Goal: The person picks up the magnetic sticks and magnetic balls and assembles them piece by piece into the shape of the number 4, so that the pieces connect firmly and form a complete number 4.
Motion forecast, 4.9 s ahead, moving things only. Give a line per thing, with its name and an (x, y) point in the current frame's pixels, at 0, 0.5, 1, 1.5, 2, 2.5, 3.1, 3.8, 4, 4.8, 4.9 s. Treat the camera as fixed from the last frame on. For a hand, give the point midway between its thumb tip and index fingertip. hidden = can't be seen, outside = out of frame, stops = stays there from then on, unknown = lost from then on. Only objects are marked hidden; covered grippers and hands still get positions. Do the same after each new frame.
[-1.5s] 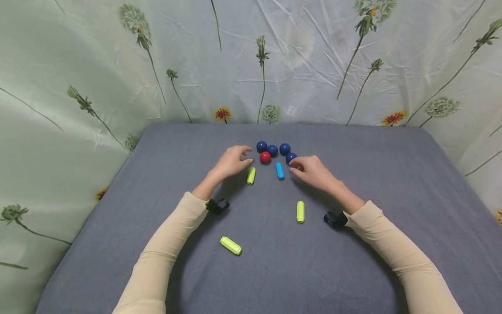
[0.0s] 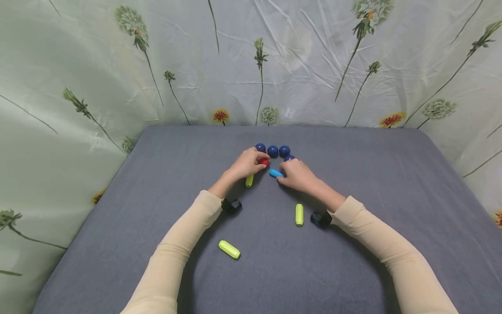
red magnetic ball: (265, 162) (263, 167) (264, 170) (266, 177) (264, 180) stops
dark blue magnetic ball: (290, 159) (290, 159) (290, 159) (290, 159) (290, 159) (290, 159) (290, 161) (293, 165) (295, 169) (294, 179) (294, 180)
left hand: (266, 162) (264, 167) (265, 171) (267, 178) stops
right hand: (277, 177) (278, 176) (278, 178) (279, 182) (279, 182) (292, 168) (289, 159) (291, 165) (291, 169) (291, 181) (291, 182)

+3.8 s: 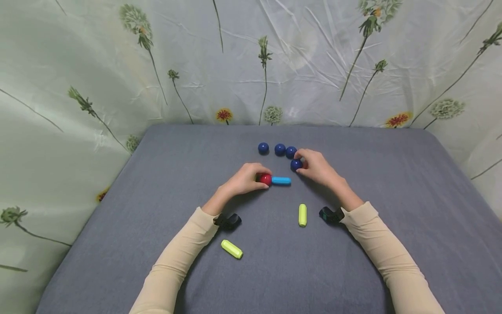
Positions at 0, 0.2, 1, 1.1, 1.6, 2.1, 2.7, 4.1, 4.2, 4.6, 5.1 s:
red magnetic ball: (267, 180) (266, 180) (266, 179) (266, 179) (266, 178) (266, 177) (266, 169) (270, 165) stops
light blue magnetic stick: (282, 181) (282, 181) (282, 181) (282, 181) (281, 180) (281, 180) (277, 176) (270, 177) stops
dark blue magnetic ball: (296, 165) (298, 168) (298, 179) (297, 179) (296, 181) (297, 181) (292, 184) (271, 191) stops
left hand: (269, 182) (269, 182) (269, 181) (269, 181) (268, 180) (269, 178) (267, 170) (272, 167) stops
right hand: (295, 165) (295, 168) (294, 181) (294, 182) (292, 184) (292, 184) (289, 186) (276, 191) (276, 191) (288, 186) (309, 207)

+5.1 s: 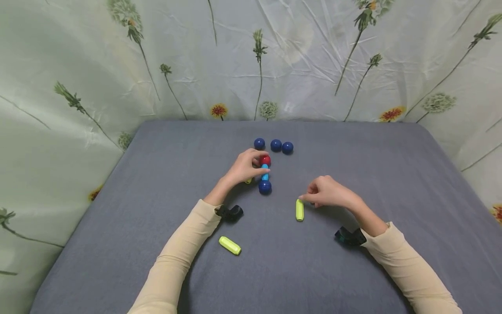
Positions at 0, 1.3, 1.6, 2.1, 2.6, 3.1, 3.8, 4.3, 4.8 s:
yellow-green magnetic stick: (300, 209) (302, 198) (299, 194) (291, 188) (283, 187) stops
left hand: (267, 163) (266, 163) (266, 163) (266, 163) (266, 163) (266, 163) (265, 163) (268, 177) (267, 191)
right hand: (306, 202) (298, 202) (295, 198) (285, 192) (277, 190) stops

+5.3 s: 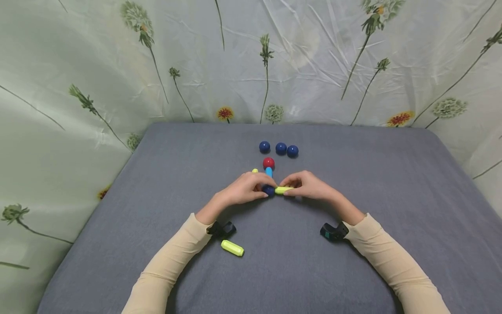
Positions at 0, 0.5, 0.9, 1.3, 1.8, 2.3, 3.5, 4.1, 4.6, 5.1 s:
dark blue magnetic ball: (293, 151) (293, 151) (293, 151) (293, 151) (293, 151) (300, 158) (308, 172) (308, 180) (306, 188) (302, 191)
right hand: (280, 192) (291, 177) (298, 154) (294, 147) (289, 149) (296, 156) (307, 172) (304, 181) (303, 189) (299, 193)

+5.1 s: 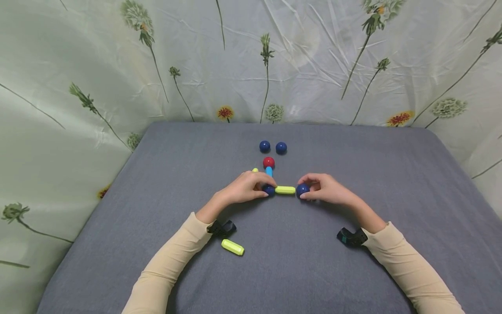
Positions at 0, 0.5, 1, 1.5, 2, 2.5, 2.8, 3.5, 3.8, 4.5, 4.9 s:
yellow-green magnetic stick: (255, 170) (255, 170) (255, 170) (254, 175) (252, 174) (256, 166) (268, 166) (278, 166) (282, 166) (291, 172) (293, 175)
left hand: (270, 192) (267, 187) (251, 172) (255, 173) (252, 174) (256, 162) (268, 162) (279, 162) (282, 164) (290, 169) (292, 172)

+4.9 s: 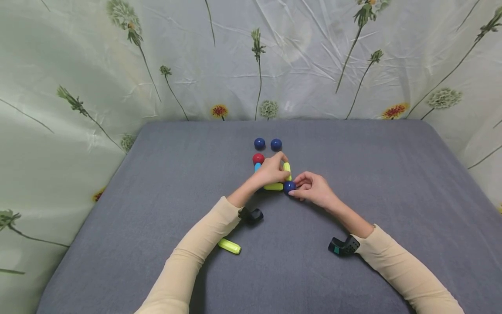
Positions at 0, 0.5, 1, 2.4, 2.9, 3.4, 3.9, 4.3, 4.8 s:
left hand: (287, 168) (289, 170) (286, 175) (271, 187) stops
right hand: (291, 190) (291, 189) (291, 189) (291, 189) (297, 187) (298, 162) (286, 146) (276, 141) (274, 145)

